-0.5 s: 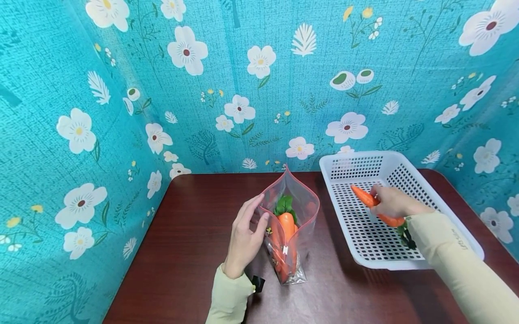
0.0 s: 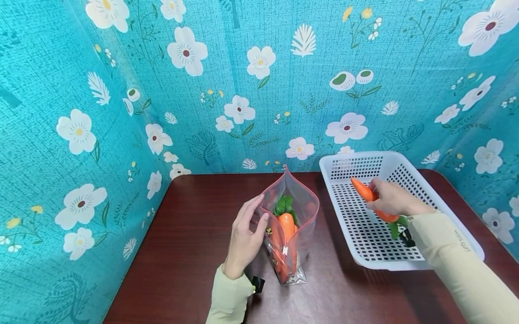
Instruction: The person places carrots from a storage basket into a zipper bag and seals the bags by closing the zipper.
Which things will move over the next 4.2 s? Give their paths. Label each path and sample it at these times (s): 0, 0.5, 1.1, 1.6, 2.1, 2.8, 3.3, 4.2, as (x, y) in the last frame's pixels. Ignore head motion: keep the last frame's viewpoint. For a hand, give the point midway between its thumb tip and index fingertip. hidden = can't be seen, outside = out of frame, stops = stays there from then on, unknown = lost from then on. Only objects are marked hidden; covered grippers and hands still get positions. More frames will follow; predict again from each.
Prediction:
orange carrot with green leaves: (375, 202) (370, 196) (366, 189) (364, 185) (363, 180) (363, 176) (363, 173) (352, 167)
right hand: (372, 200) (370, 194) (367, 189) (364, 183) (362, 179) (363, 171) (365, 164) (355, 155)

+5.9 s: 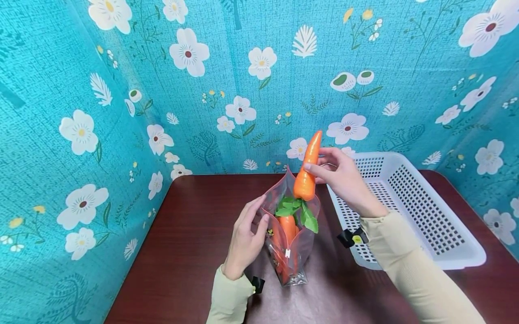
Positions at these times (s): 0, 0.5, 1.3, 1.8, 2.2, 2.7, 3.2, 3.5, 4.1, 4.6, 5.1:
orange carrot with green leaves: (309, 168) (305, 170) (300, 176) (292, 187) (292, 218) (292, 218) (295, 217) (298, 215) (285, 218) (278, 219) (276, 225)
clear zipper bag with red zip strip: (290, 229) (291, 229) (292, 229) (292, 229) (291, 228) (293, 227) (291, 226) (294, 223) (282, 212) (274, 212) (274, 213)
left hand: (271, 208) (272, 208) (273, 209) (272, 208) (272, 208) (270, 206) (285, 226) (297, 238) (255, 216) (241, 205) (238, 205)
right hand: (315, 158) (310, 160) (305, 168) (300, 181) (305, 188) (309, 190) (312, 182) (315, 180) (319, 178) (286, 188) (258, 198)

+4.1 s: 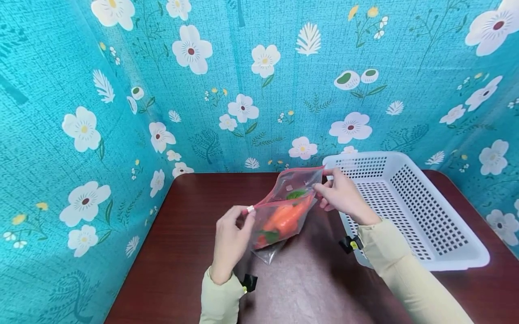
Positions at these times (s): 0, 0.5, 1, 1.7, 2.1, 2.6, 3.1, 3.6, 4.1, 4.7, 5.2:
orange carrot with green leaves: (288, 217) (281, 219) (279, 225) (279, 234) (280, 239) (276, 241) (274, 242) (274, 243) (273, 243) (276, 238) (278, 235)
clear zipper bag with red zip strip: (285, 212) (276, 211) (277, 212) (282, 222) stops
left hand: (258, 214) (243, 204) (240, 204) (235, 201) (238, 202) (239, 202) (239, 202) (239, 203) (238, 203) (236, 202) (232, 203)
right hand: (322, 178) (289, 187) (260, 197) (264, 200) (256, 198) (243, 200) (243, 201) (243, 202) (245, 200) (253, 196) (261, 195)

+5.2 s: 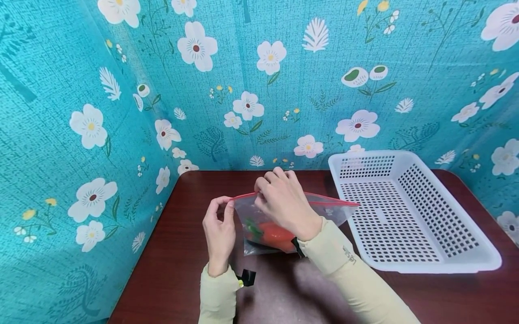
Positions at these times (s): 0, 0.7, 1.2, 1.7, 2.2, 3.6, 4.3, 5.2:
right hand: (265, 194) (275, 192) (284, 191) (292, 190) (298, 190) (323, 188) (334, 186) (340, 187)

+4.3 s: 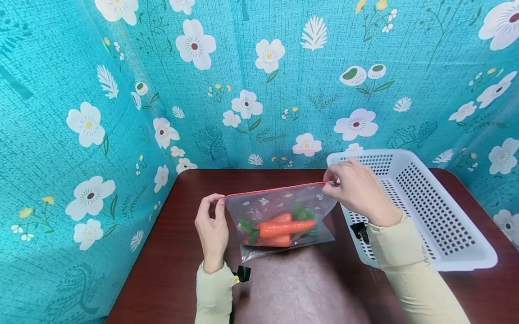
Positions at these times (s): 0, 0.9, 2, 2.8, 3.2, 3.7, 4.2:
orange carrot with green leaves: (285, 228) (285, 228) (274, 228) (275, 239) (270, 219) (266, 208) hidden
clear zipper bag with red zip strip: (282, 219) (282, 219) (271, 219) (271, 225) (272, 223) (272, 224) hidden
left hand: (227, 198) (226, 198) (217, 201) (228, 214) (235, 215) (233, 231) unknown
right hand: (332, 185) (338, 186) (319, 208) (319, 202) (317, 207) (315, 227) unknown

